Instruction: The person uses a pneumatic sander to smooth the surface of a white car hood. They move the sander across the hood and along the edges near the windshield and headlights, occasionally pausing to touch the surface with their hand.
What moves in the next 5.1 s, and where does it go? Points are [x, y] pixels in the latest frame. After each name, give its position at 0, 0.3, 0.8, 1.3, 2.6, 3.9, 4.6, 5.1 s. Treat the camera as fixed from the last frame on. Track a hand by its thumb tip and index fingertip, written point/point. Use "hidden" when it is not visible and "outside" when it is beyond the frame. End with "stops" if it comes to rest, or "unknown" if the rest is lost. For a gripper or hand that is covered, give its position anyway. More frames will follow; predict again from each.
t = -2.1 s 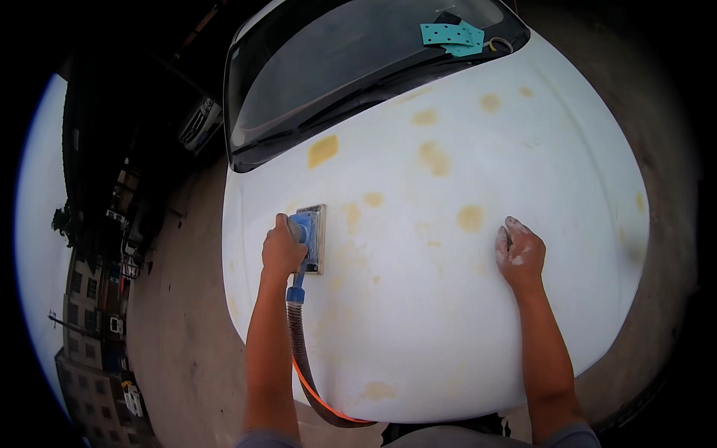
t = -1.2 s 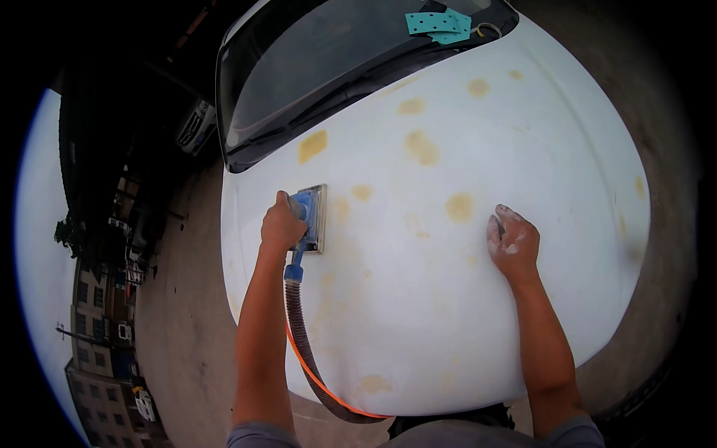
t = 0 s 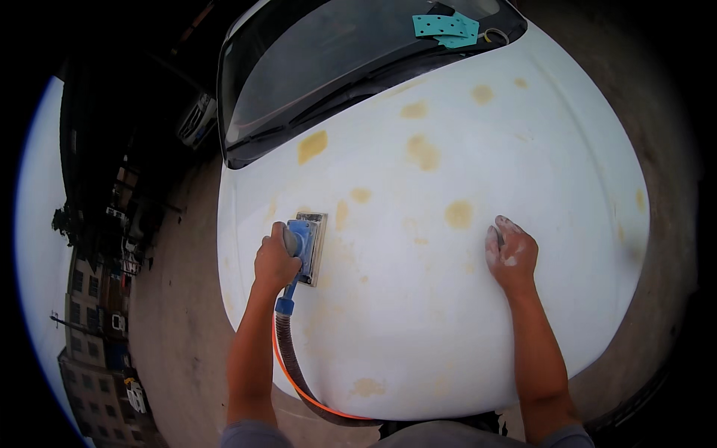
blue pneumatic sander: [306, 248] [278, 241] [279, 237] [270, 247] [286, 238] [320, 242] [309, 214] [304, 211]
grey ribbed hose with orange air line: [296, 379] [276, 379] [276, 376] [278, 375] [286, 379] [316, 380] [303, 361] [296, 356]
left hand: [292, 261]/[281, 230] [267, 254]/[256, 228] [268, 248]/[258, 221] [263, 256]/[252, 233] [275, 245]/[264, 219] [308, 253]/[295, 224] [299, 224]/[288, 197] [294, 220]/[283, 192]
right hand: [496, 229]/[498, 221] [488, 235]/[490, 226] [489, 237]/[490, 231] [487, 234]/[490, 225] [497, 241]/[503, 250] [514, 234]/[515, 227] [515, 233]/[514, 223] [509, 229]/[509, 222]

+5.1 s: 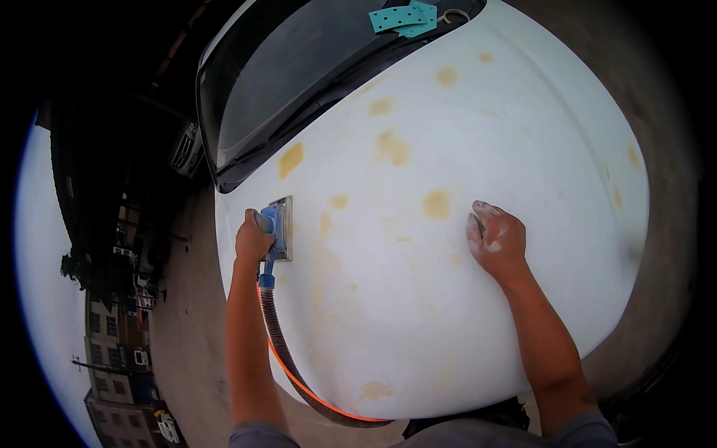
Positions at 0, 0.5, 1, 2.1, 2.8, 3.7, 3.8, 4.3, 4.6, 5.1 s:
blue pneumatic sander: [277, 228] [277, 232] [290, 239] [293, 231] [265, 398] [328, 440] [345, 436] [384, 434] [375, 439] outside
grey ribbed hose with orange air line: [288, 367] [290, 371] [296, 372] [296, 360] outside outside outside outside outside outside
left hand: [268, 239]/[254, 214] [268, 242]/[256, 218] [278, 250]/[267, 224] [280, 242]/[268, 217] [256, 404]/[238, 367] [230, 283]/[218, 270] [229, 264]/[216, 257] [278, 315]/[254, 289] [239, 283]/[224, 269] [262, 412]/[244, 383]
right hand: [476, 219]/[475, 211] [475, 221]/[475, 210] [470, 219]/[471, 210] [473, 216]/[474, 206] [289, 435]/[304, 411] outside/[339, 434] outside/[358, 433] [370, 431]/[393, 404] [365, 439]/[383, 413] outside

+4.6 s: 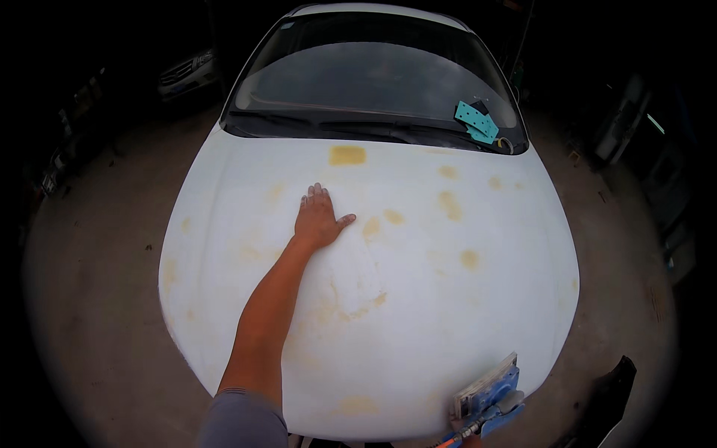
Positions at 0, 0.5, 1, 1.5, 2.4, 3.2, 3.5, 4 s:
blue pneumatic sander: [488, 398] outside outside hidden hidden hidden hidden [60, 262]
grey ribbed hose with orange air line: [444, 442] outside outside hidden hidden hidden [51, 351] [61, 269]
left hand: [352, 216]/[324, 190] [327, 392]/[304, 343] outside unknown
right hand: [490, 394]/[489, 374] outside outside unknown

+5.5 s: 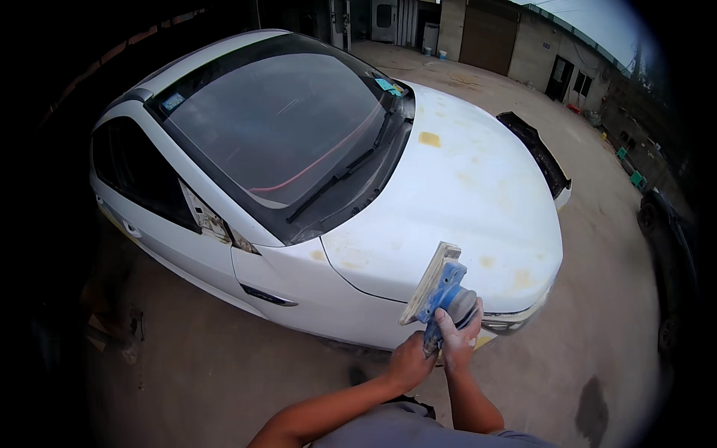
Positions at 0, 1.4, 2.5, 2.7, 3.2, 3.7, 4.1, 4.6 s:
blue pneumatic sander: [440, 291] [392, 127] [402, 115] [392, 119] [405, 122] [399, 126] [399, 124] [397, 130]
grey ribbed hose with orange air line: hidden [421, 154] [435, 145] [429, 145] [438, 157] [432, 160] [430, 162] [431, 166]
left hand: [435, 351]/[425, 342] [376, 151]/[365, 156] [378, 150]/[367, 155] [373, 152]/[363, 156] [374, 157]/[365, 161] stops
right hand: [437, 310]/[470, 297] [388, 124]/[397, 116] [396, 112]/[405, 103] [387, 117]/[394, 108] [398, 118]/[407, 110] [393, 123]/[403, 116] stops

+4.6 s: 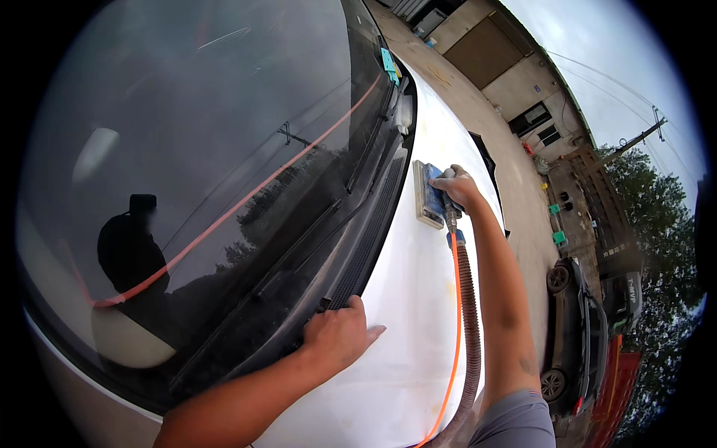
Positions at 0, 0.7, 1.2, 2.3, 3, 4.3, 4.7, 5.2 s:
blue pneumatic sander: [431, 194] [443, 191] [455, 190] [475, 197] [448, 203] [486, 190] [486, 190] [475, 188]
grey ribbed hose with orange air line: [469, 330] [470, 334] [470, 334] [481, 305] [466, 348] [494, 314] [485, 310] [478, 319]
left hand: [380, 330]/[348, 317] [387, 334]/[352, 316] [397, 332]/[360, 318] [431, 333]/[391, 319] [382, 345]/[346, 313] [448, 321]/[411, 308] [451, 325]/[414, 313] [457, 335]/[412, 322]
right hand: [432, 181]/[452, 168] [447, 176]/[461, 172] [457, 171]/[463, 179] [474, 184]/[481, 182] [449, 186]/[460, 189] [486, 179]/[495, 176] [487, 176]/[488, 177] [480, 173]/[480, 171]

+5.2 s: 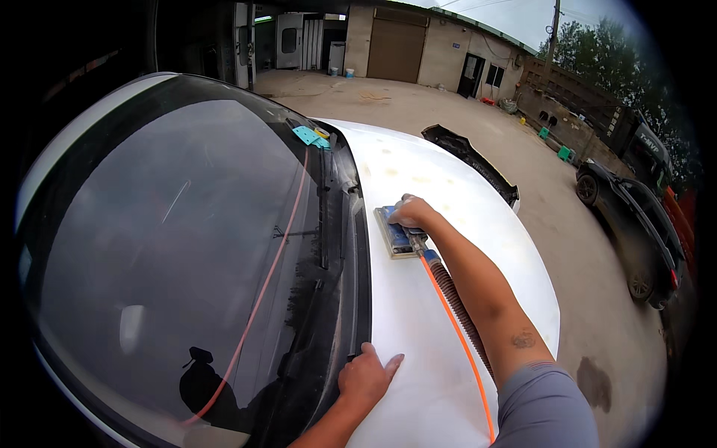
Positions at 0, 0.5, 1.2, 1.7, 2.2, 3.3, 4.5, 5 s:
blue pneumatic sander: [398, 231] [430, 221] [408, 227] [402, 243] [402, 237] [369, 237] [362, 243] [372, 244]
grey ribbed hose with orange air line: [462, 325] [475, 306] [461, 309] [479, 341] [479, 342] [443, 334] [441, 336] [448, 340]
left hand: [402, 358]/[368, 361] [423, 358]/[389, 360] [396, 360]/[366, 362] [384, 360]/[356, 361] [380, 367]/[354, 366] [357, 373]/[338, 372] [351, 378]/[332, 369] [357, 380]/[338, 370]
right hand: [390, 220]/[397, 212] [423, 212]/[428, 206] [397, 218]/[406, 215] [391, 235]/[405, 220] [390, 231]/[404, 218] [359, 224]/[371, 225] [352, 230]/[364, 227] [363, 231]/[377, 228]

